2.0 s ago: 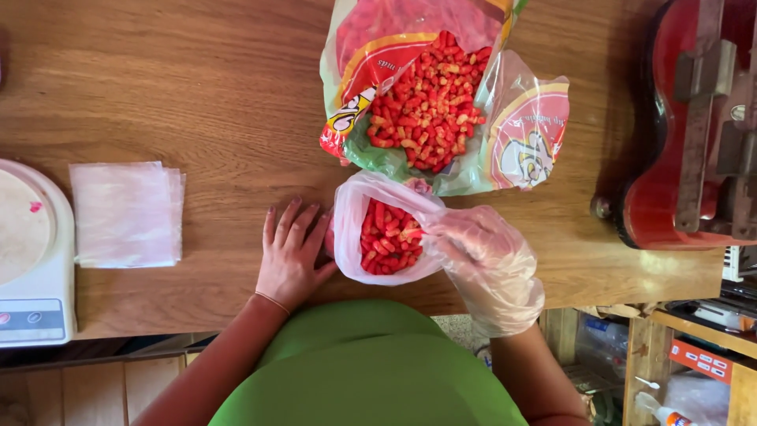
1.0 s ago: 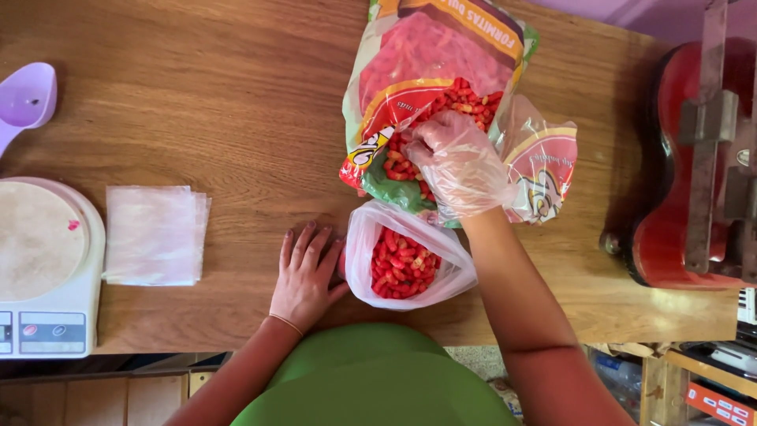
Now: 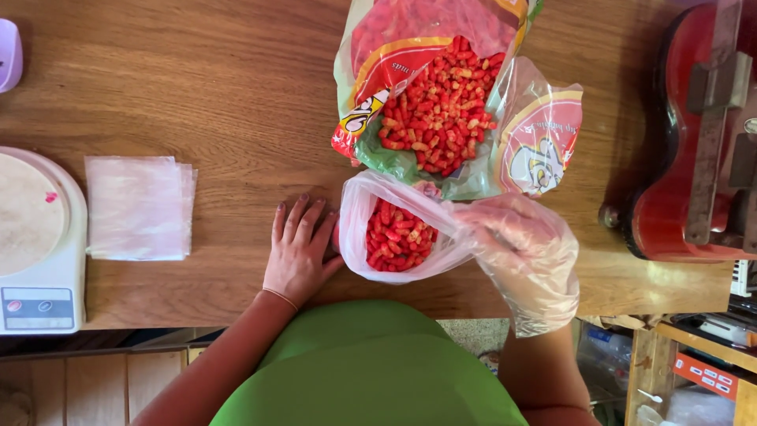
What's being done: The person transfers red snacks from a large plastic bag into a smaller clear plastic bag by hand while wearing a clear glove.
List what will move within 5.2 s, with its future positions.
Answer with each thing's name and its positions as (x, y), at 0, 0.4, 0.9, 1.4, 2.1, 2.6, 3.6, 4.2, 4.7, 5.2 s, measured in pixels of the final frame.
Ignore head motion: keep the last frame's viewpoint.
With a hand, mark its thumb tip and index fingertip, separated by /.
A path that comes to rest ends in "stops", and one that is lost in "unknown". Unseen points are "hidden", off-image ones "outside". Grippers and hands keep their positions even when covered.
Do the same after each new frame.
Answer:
red puffed snack piece: hidden hidden hidden hidden hidden hidden (431, 212) (387, 239) hidden hidden
right hand: (449, 225)/(442, 214) (432, 151)/(441, 127) (410, 102)/(411, 90) (428, 161)/(439, 145) (438, 212)/(447, 175) (424, 126)/(442, 83) (444, 225)/(442, 206) (451, 210)/(451, 188) (406, 100)/(411, 79) (411, 90)/(412, 80)

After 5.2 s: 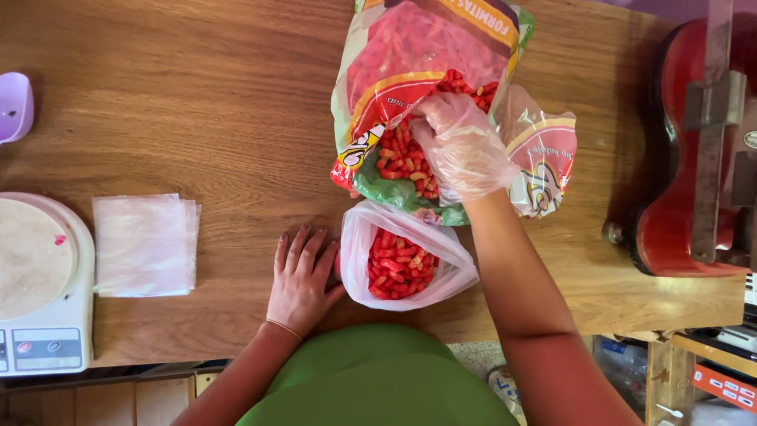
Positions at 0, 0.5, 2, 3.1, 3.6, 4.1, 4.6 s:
red puffed snack piece: hidden hidden hidden hidden hidden (385, 155) (404, 185)
right hand: (411, 120)/(411, 110) (439, 233)/(440, 226) (426, 163)/(424, 156) (481, 227)/(481, 201) (398, 166)/(395, 156) stops

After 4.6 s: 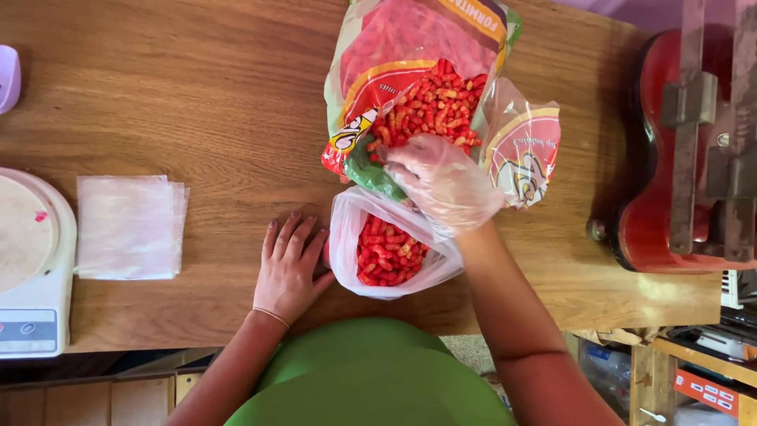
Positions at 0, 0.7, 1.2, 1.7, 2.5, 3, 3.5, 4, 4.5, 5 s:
red puffed snack piece: (400, 182) (431, 231) hidden hidden hidden hidden hidden hidden hidden hidden
red puffed snack piece: hidden hidden hidden hidden (439, 149) (413, 249) hidden hidden hidden hidden
right hand: (392, 166)/(387, 156) (433, 228)/(435, 225) (456, 251)/(451, 237) (438, 168)/(442, 147) (432, 158)/(430, 147) (438, 246)/(435, 241) (464, 239)/(457, 224) (410, 112)/(425, 76) (407, 75)/(428, 55) (450, 126)/(465, 110)

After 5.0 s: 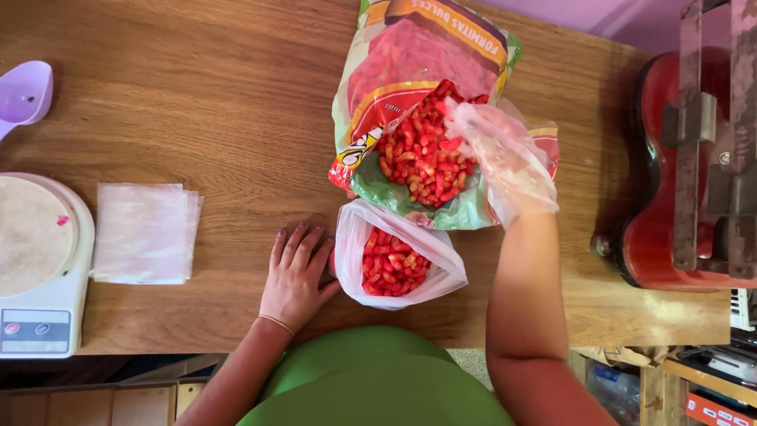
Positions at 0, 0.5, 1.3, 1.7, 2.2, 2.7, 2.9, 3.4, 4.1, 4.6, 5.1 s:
red puffed snack piece: hidden hidden hidden hidden hidden (448, 157) (438, 200) hidden hidden hidden hidden
right hand: (457, 141)/(472, 126) (435, 182)/(439, 163) (431, 251)/(428, 222) (440, 227)/(452, 188) (427, 165)/(434, 141) (441, 160)/(446, 149) (443, 200)/(441, 181) (434, 244)/(430, 232) (442, 171)/(431, 160) (423, 195)/(422, 181) (438, 239)/(433, 216)

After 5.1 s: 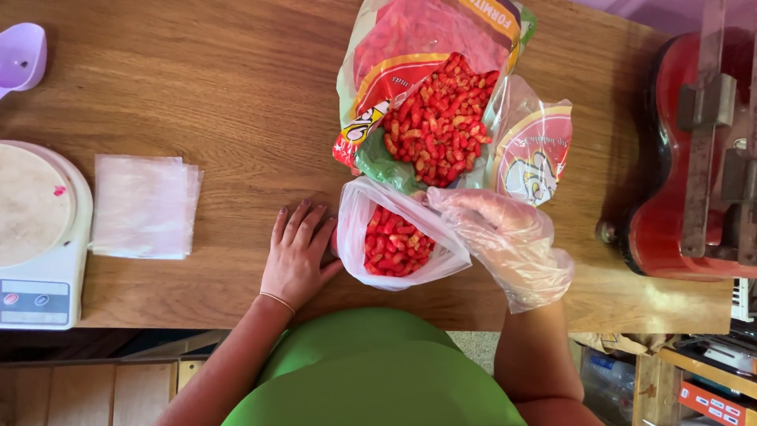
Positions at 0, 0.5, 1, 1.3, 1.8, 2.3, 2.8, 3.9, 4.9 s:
large printed snack bag: (442, 105) (441, 101) (444, 87) stops
right hand: (446, 220)/(442, 196) (435, 207)/(431, 196) (432, 175)/(434, 170) (433, 132)/(440, 133) (449, 212)/(449, 205) (447, 222)/(459, 235) (433, 151)/(437, 130) (458, 177)/(461, 168) (456, 238)/(456, 244)

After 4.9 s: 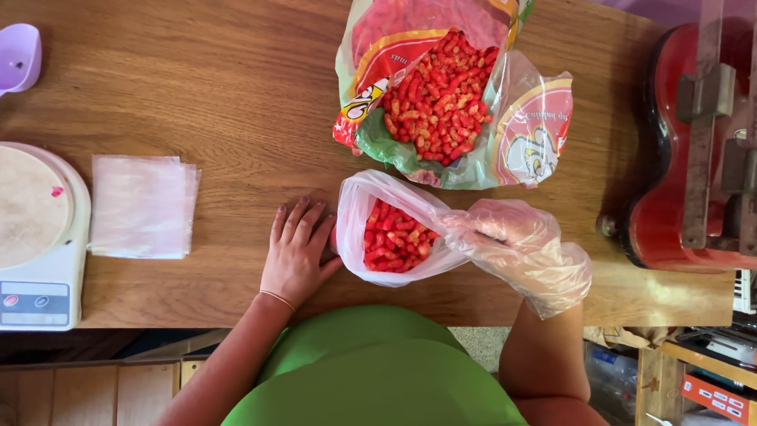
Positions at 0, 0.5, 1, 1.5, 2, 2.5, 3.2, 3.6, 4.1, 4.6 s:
red puffed snack piece: hidden hidden hidden (445, 176) (428, 230) hidden hidden hidden hidden hidden
right hand: (456, 231)/(456, 237) (437, 146)/(433, 132) (408, 99)/(412, 94) (449, 172)/(446, 158) (447, 225)/(442, 215) (437, 233)/(435, 217) (408, 109)/(409, 81) (413, 102)/(417, 96) (430, 191)/(427, 183) (403, 252)/(393, 228)

